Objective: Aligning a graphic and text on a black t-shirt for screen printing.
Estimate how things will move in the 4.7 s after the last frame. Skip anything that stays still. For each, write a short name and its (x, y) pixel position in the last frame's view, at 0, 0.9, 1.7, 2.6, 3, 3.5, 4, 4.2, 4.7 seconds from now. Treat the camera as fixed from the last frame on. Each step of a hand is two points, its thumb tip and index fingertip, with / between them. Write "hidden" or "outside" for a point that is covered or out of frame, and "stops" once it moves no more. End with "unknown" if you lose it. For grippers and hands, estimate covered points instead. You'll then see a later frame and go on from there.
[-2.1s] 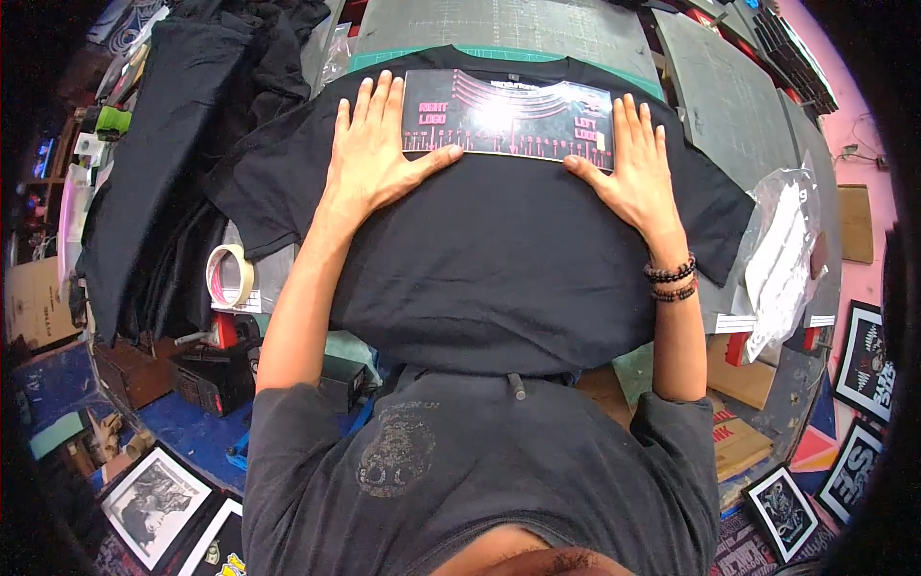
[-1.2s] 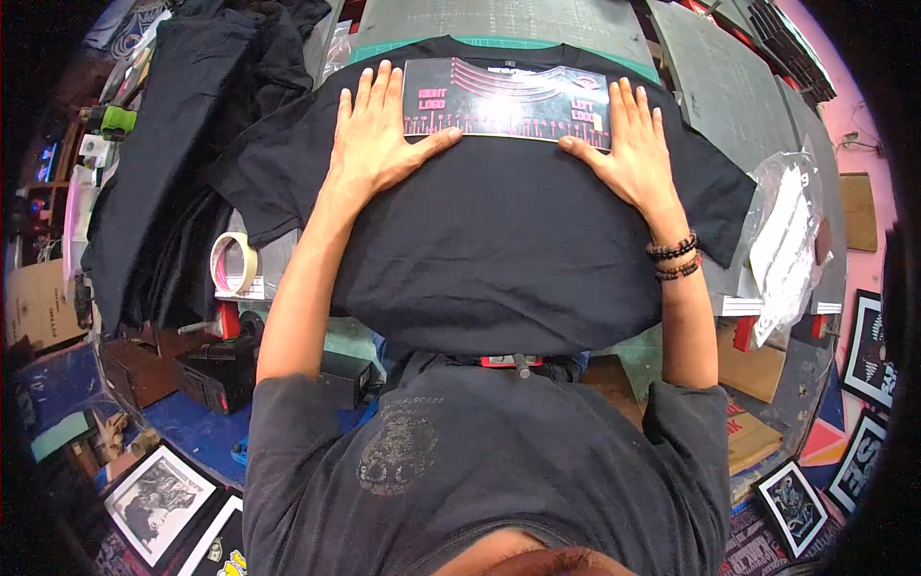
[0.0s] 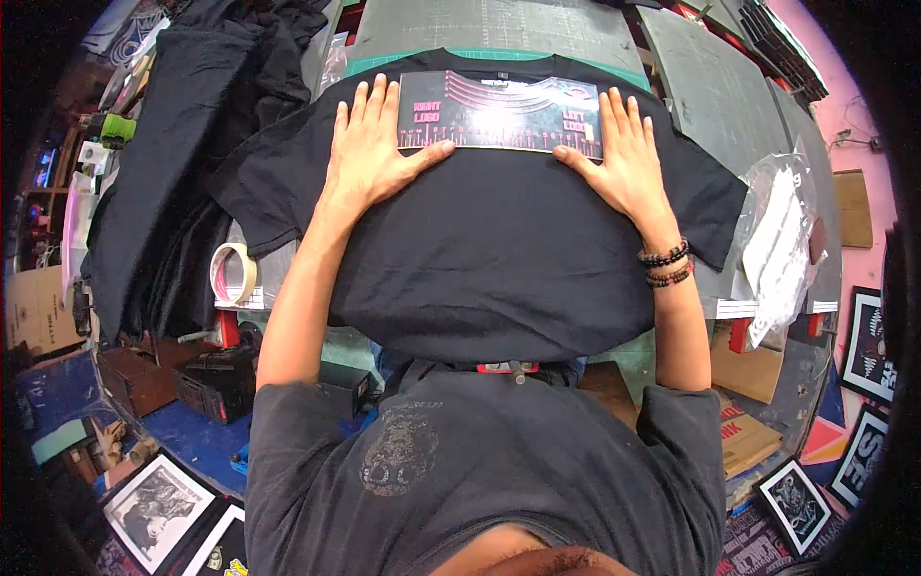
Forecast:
white 'kenduricinta' text transfer strip: hidden hidden hidden hidden hidden (765, 263) (776, 226) (665, 173) (607, 215)

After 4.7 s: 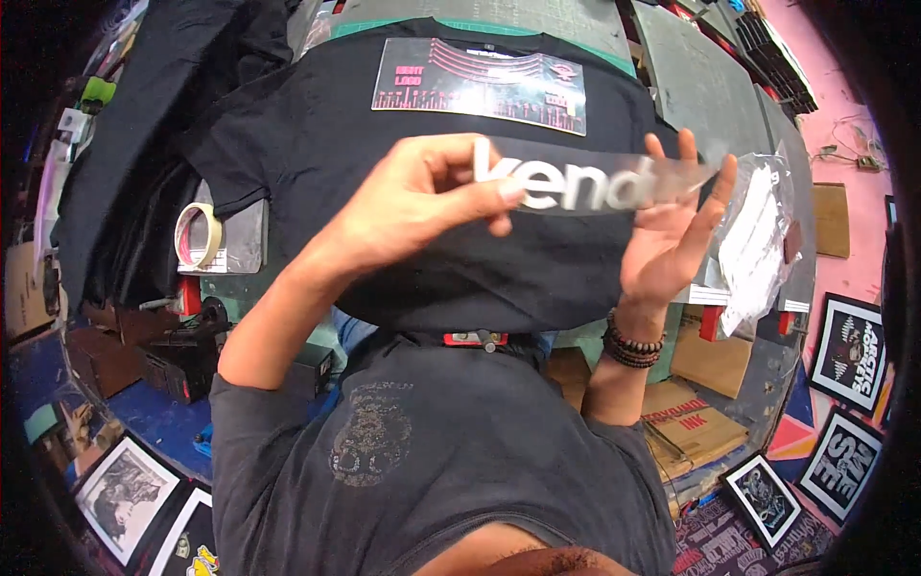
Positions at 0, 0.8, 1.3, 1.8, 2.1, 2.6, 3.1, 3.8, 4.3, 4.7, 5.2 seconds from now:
white 'kenduricinta' text transfer strip: (587, 181) (471, 140) stops
left hand: (516, 195)/(518, 198) (368, 155)/(350, 115) (358, 155)/(353, 134) stops
right hand: (728, 214)/(725, 155) (581, 166)/(596, 133) (587, 180)/(594, 157) (589, 183)/(601, 162) stops

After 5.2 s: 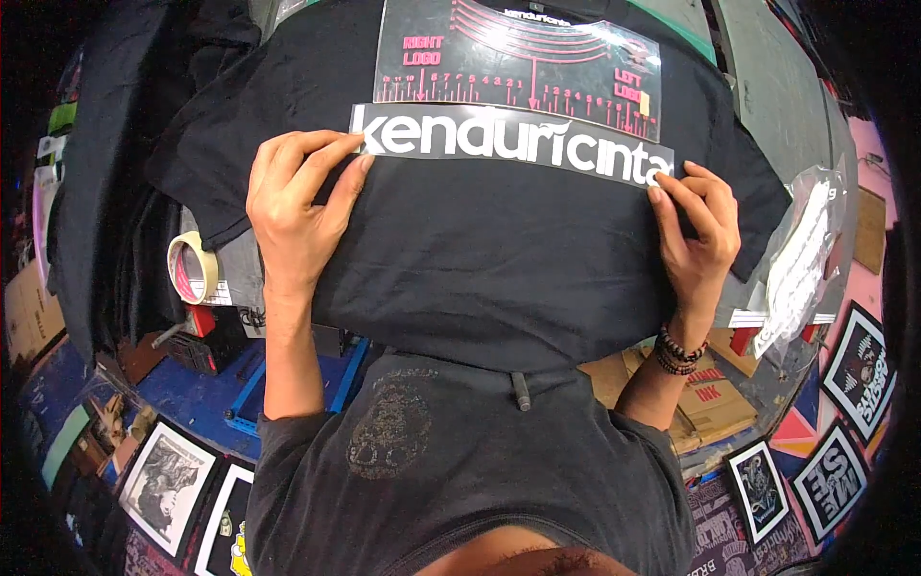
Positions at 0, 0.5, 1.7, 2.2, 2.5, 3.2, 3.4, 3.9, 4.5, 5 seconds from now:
white 'kenduricinta' text transfer strip: (514, 140) (516, 138) (536, 146) (527, 136) stops
left hand: (361, 158)/(354, 138) (364, 156)/(354, 136) (416, 167)/(398, 114) (434, 130)/(372, 46) (432, 127)/(368, 45) unknown
right hand: (656, 190)/(667, 177) (655, 188)/(666, 175) (653, 170)/(676, 143) (614, 158)/(680, 104) stops

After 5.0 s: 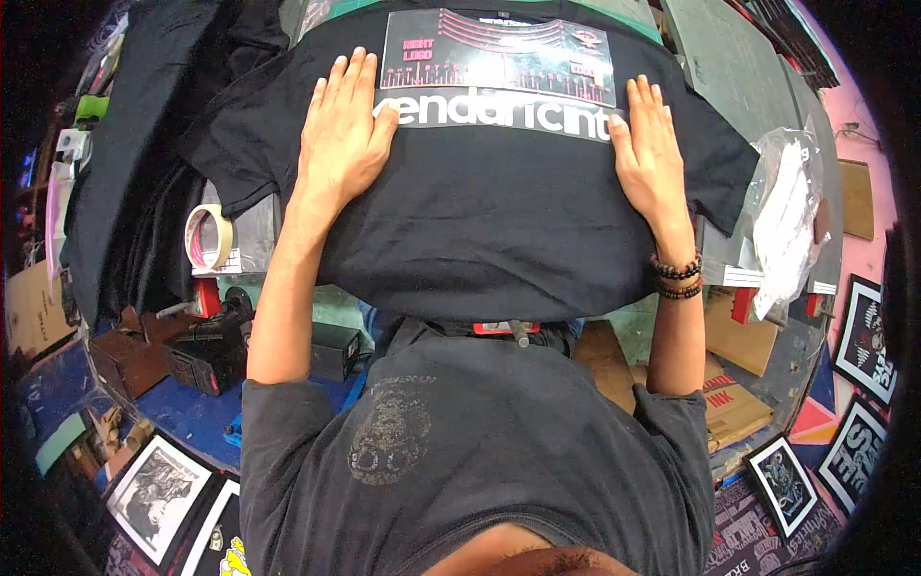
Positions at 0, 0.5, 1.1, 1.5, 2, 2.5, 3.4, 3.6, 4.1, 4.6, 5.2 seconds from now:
roll of masking tape: (209, 236) (209, 236) (209, 236) (209, 236) (209, 236) (209, 236) (209, 236) (209, 236) (214, 231) (233, 199) (421, 151)

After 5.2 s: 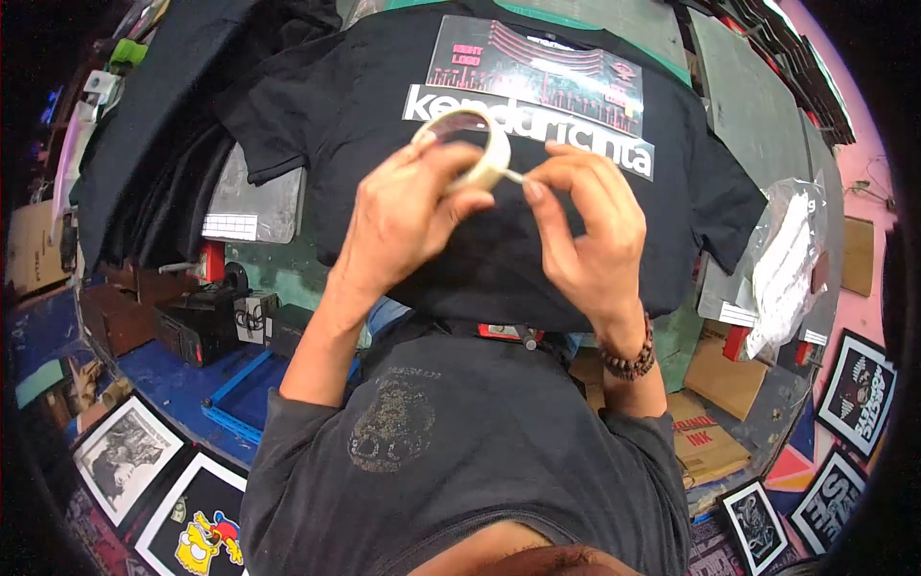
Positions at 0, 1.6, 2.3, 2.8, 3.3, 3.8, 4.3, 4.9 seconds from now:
roll of masking tape: (463, 148) (226, 195) stops
small piece of masking tape: hidden hidden hidden hidden (498, 192) (424, 106) (402, 89) (412, 94)
small piece of masking tape: (514, 176) (562, 198) (528, 213) (515, 206) (514, 196) (557, 125) hidden hidden
left hand: (487, 196)/(471, 159) (252, 183)/(224, 162) (512, 214)/(515, 194) (506, 201)/(501, 192) (509, 204)/(513, 175) (425, 110)/(417, 103) (400, 88)/(391, 59) (413, 94)/(396, 68)
right hand: (530, 186)/(538, 180) (561, 203)/(574, 140) (537, 216)/(551, 160) (523, 218)/(527, 206) (514, 205)/(564, 127) (567, 128)/(579, 63) (546, 115)/(534, 76) (545, 115)/(535, 79)

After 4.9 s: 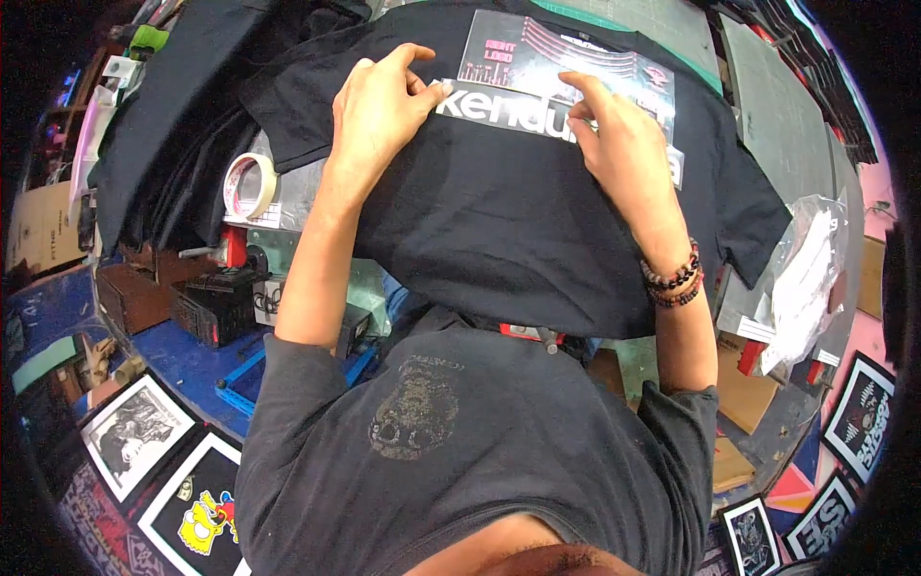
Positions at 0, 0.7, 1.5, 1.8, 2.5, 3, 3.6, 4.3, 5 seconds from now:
small piece of masking tape: hidden hidden (729, 174) (703, 174) (683, 171) (679, 169) (682, 165) (682, 165) hidden
left hand: (443, 88)/(426, 60) (453, 88)/(447, 72) (647, 155)/(648, 147) (662, 164)/(668, 151) (665, 167)/(670, 152) (667, 166)/(664, 155) (664, 164)/(670, 154) (658, 204)/(663, 173) (447, 194)/(469, 151)
right hand: (576, 117)/(568, 79) (576, 117)/(567, 74) (725, 165)/(728, 156) (696, 167)/(701, 146) (683, 166)/(696, 133) (684, 166)/(702, 139) (714, 191)/(702, 167) (694, 190)/(686, 156) (561, 95)/(560, 40)

